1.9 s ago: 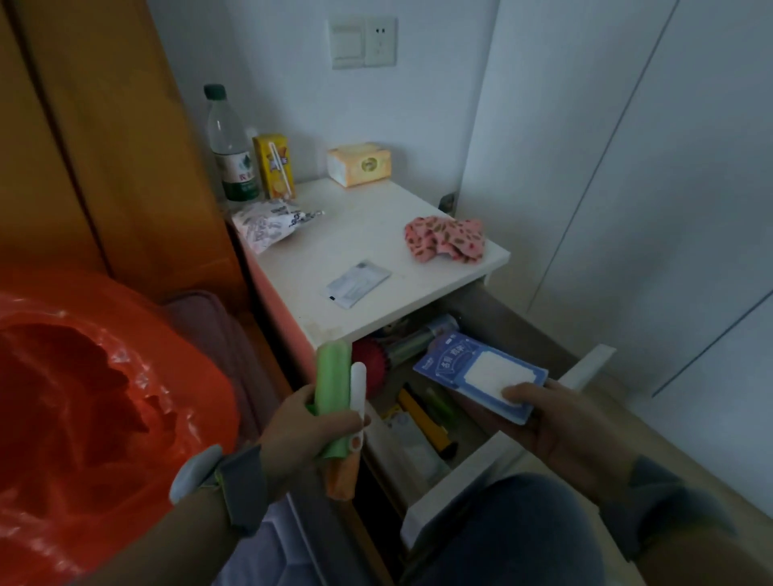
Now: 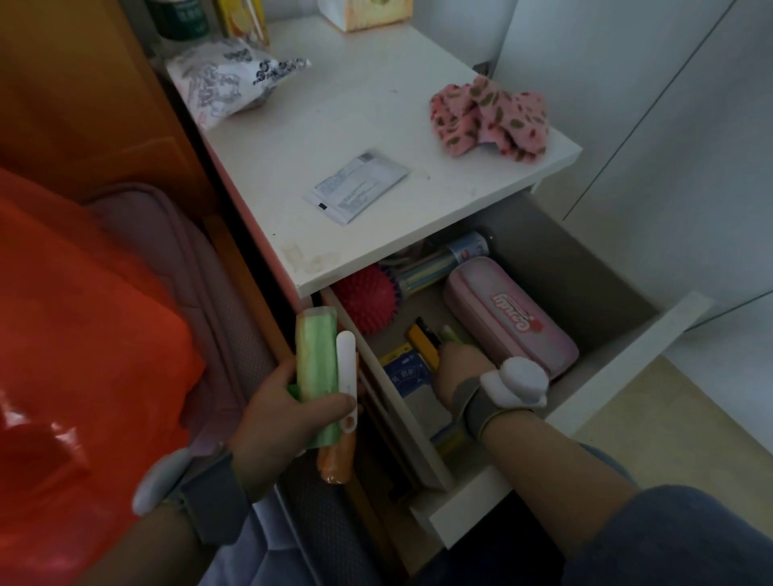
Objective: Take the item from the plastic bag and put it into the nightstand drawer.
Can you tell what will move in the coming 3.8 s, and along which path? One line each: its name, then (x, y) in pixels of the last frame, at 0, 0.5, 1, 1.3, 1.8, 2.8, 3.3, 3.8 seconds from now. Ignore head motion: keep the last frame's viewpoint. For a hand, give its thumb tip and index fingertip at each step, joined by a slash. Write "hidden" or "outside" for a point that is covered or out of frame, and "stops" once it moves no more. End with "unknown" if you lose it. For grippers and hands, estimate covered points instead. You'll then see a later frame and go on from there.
blue and white flat packet: (417, 389) (451, 419) stops
bunch of green roll, orange roll and white stick: (326, 387) (392, 343) (455, 320) (481, 353) (500, 390) (459, 336) (481, 358) (492, 401)
left hand: (362, 405)/(340, 361) (425, 354)/(395, 314) (474, 329)/(440, 315) (492, 370)/(460, 346) (518, 414)/(478, 373) (480, 339)/(443, 327) (502, 359)/(472, 344) (506, 401)/(476, 383)
right hand: (439, 365)/(441, 357) (538, 334)/(525, 327) (553, 319)/(542, 324) (556, 322)/(547, 327) (555, 326)/(544, 332) stops

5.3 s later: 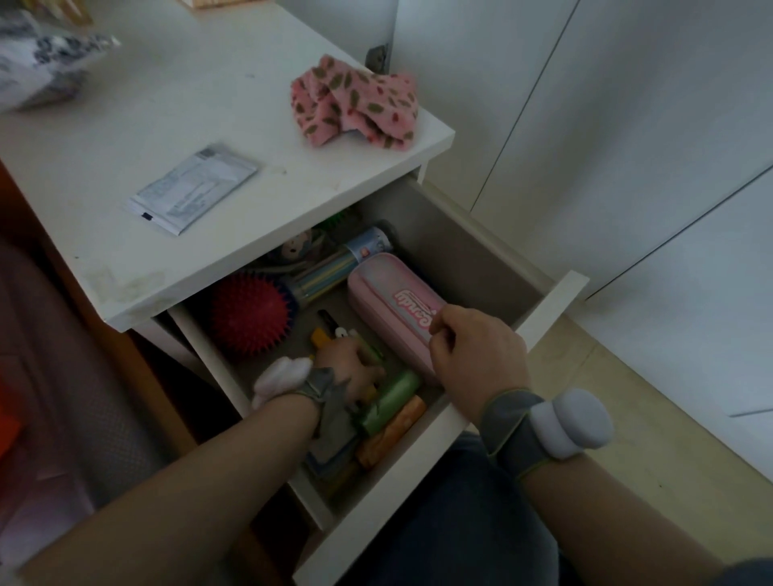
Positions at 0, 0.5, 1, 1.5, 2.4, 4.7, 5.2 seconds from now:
red plastic bag: (8, 435) (8, 435) (8, 435) (8, 435) (8, 435) outside outside
white upper nightstand drawer: (377, 356) (377, 356) (377, 356) (384, 357) (344, 305) (268, 303) (268, 303)
left hand: (382, 366)/(374, 369) (352, 330)/(349, 322) (363, 350)/(375, 344) (312, 375)/(328, 367) (161, 354)/(177, 339) unknown
right hand: (439, 322)/(432, 328) (439, 319)/(433, 324) (547, 342)/(549, 323) (491, 389)/(501, 361) (367, 313)/(386, 256) unknown

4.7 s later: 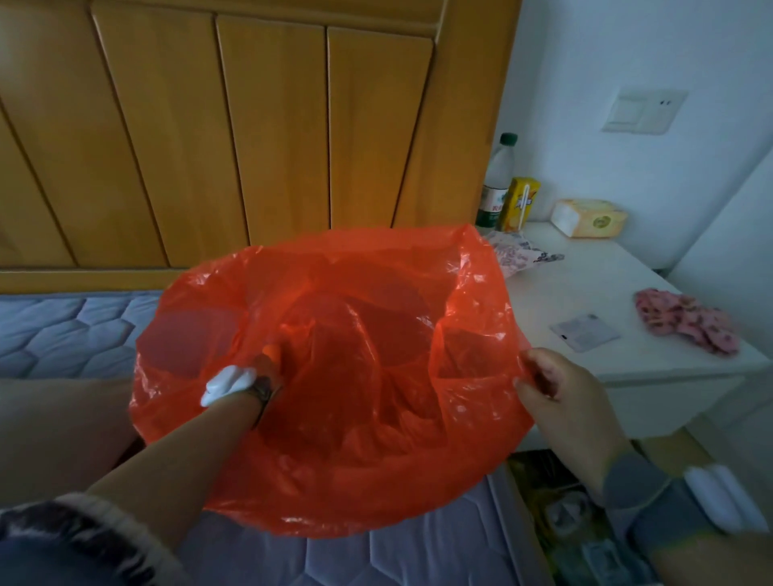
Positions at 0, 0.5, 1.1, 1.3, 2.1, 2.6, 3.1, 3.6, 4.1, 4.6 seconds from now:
orange bag roll: hidden hidden (529, 396) (611, 411) (581, 378) (605, 383) (643, 436) (674, 475) (683, 519) (686, 523)
white upper nightstand drawer: (646, 405) (646, 405) (646, 405) (646, 405) (623, 407) (646, 426) (698, 495) (683, 509) (678, 505) (688, 506)
right hand: (512, 377)/(505, 361) (506, 381)/(496, 361) (640, 427)/(632, 427) (703, 467)/(696, 463) (634, 420)/(623, 380) (649, 447)/(636, 401) (740, 497)/(733, 485) (755, 495)/(764, 535) (764, 498)/(767, 530) outside

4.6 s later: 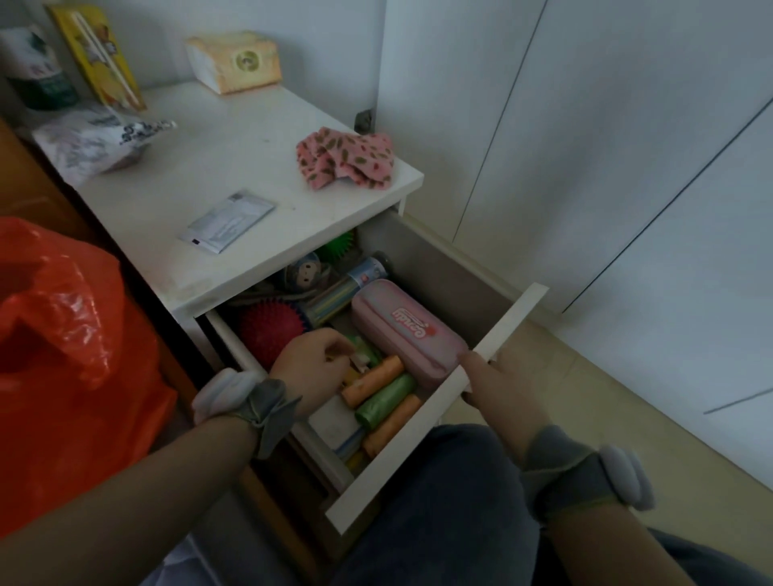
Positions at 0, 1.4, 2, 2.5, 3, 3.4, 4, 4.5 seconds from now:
white upper nightstand drawer: (380, 356) (309, 294) stops
white lower nightstand drawer: (359, 406) (359, 406) (364, 390) (358, 378) (356, 346) (367, 321) (245, 324) (245, 324)
left hand: (342, 353)/(355, 347) (390, 389)/(391, 385) (431, 412)/(429, 410) (406, 395)/(409, 401) (368, 358)/(360, 344) (364, 347)/(351, 336) (215, 256)/(218, 247) (126, 245)/(129, 227)
right hand: (454, 348)/(463, 359) (480, 354)/(478, 344) (488, 362)/(485, 353) (481, 360)/(480, 351) (465, 360)/(464, 351) (451, 340)/(449, 332) (307, 212)/(301, 207) (199, 228)/(247, 208)

